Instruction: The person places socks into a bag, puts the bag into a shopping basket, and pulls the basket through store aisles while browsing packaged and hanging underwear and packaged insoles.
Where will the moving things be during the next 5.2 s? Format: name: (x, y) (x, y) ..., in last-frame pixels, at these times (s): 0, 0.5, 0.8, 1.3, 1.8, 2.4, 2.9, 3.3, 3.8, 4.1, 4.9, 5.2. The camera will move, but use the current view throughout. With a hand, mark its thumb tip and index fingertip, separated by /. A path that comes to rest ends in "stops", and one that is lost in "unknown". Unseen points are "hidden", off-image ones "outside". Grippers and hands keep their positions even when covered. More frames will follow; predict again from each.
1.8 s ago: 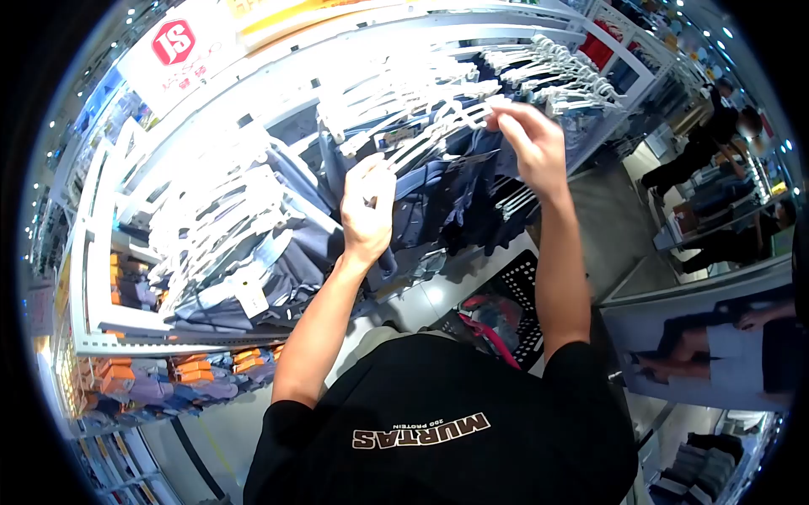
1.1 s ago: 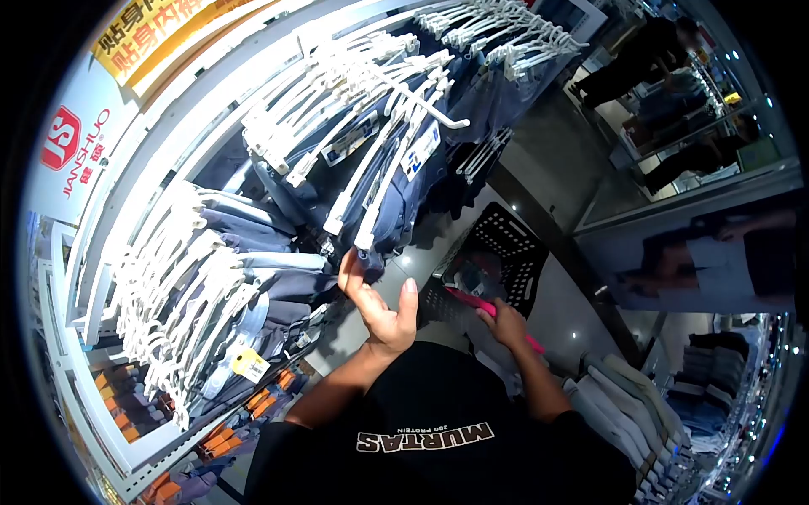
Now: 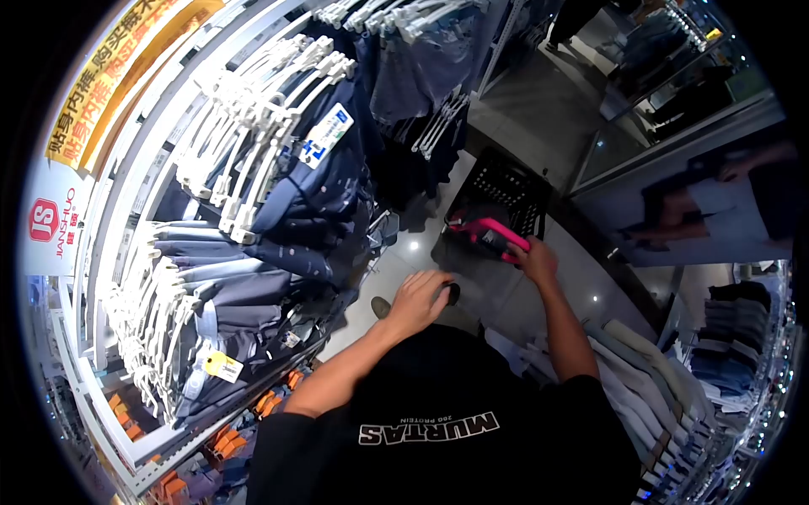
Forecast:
black shopping basket with pink handle: (496, 208) (551, 187) (551, 161) (535, 118) (532, 86) (527, 62) (501, 42) (470, 28) (430, 9) (413, 5) (340, 15) (318, 23)
left hand: (447, 290)/(450, 280) (532, 222)/(544, 201) (534, 198)/(537, 186) (548, 163)/(543, 157) (551, 128)/(546, 125) (543, 96)/(537, 94) (523, 72)/(518, 71) (496, 55)/(491, 56) (450, 33)/(448, 32) (430, 27)/(427, 28) (368, 23)/(365, 25) (347, 26)/(344, 28)
right hand: (507, 244)/(521, 245) (529, 215)/(543, 217) (542, 197)/(552, 196) (557, 163)/(567, 161) (557, 127)/(566, 125) (548, 92)/(552, 89) (526, 69)/(528, 66) (499, 50)/(503, 47) (458, 29)/(458, 25) (437, 21)/(437, 19) (368, 17)/(366, 16) (346, 23)/(345, 21)

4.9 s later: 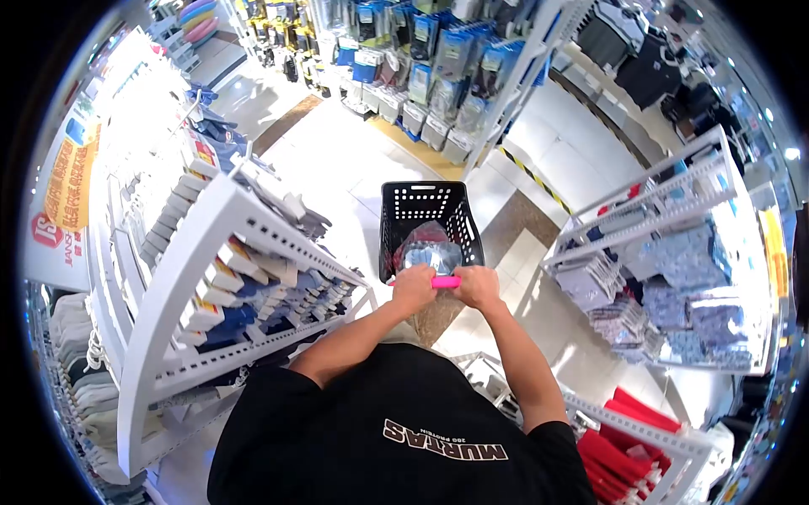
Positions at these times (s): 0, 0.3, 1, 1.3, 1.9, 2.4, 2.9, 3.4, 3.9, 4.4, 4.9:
black shopping basket with pink handle: (429, 234) (415, 192) (404, 114) (393, 97) (370, 71) (357, 54) (362, 28) (363, 27) (363, 27) (363, 27) (355, 31)
black insoles in blue package: hidden (513, 3) (513, 3) (513, 3) (513, 3) (498, 4) (497, 12) (457, 10) (479, 13) (503, 6) outside
left hand: (434, 285)/(429, 280) (436, 245)/(432, 240) (410, 160)/(405, 159) (390, 134)/(386, 131) (361, 98)/(354, 100) (353, 82)/(349, 82) (379, 49)/(378, 45) (449, 28)/(456, 16) (444, 26)/(450, 32) (431, 43)/(433, 43) (373, 61)/(373, 52)
right hand: (452, 284)/(460, 281) (448, 242)/(460, 239) (428, 153)/(427, 142) (447, 114)/(447, 99) (492, 28)/(515, 23) (487, 7)/(499, 9) (505, 11)/(505, 11) (458, 12)/(442, 11) (497, 13)/(496, 18) (510, 3)/(514, 9) outside

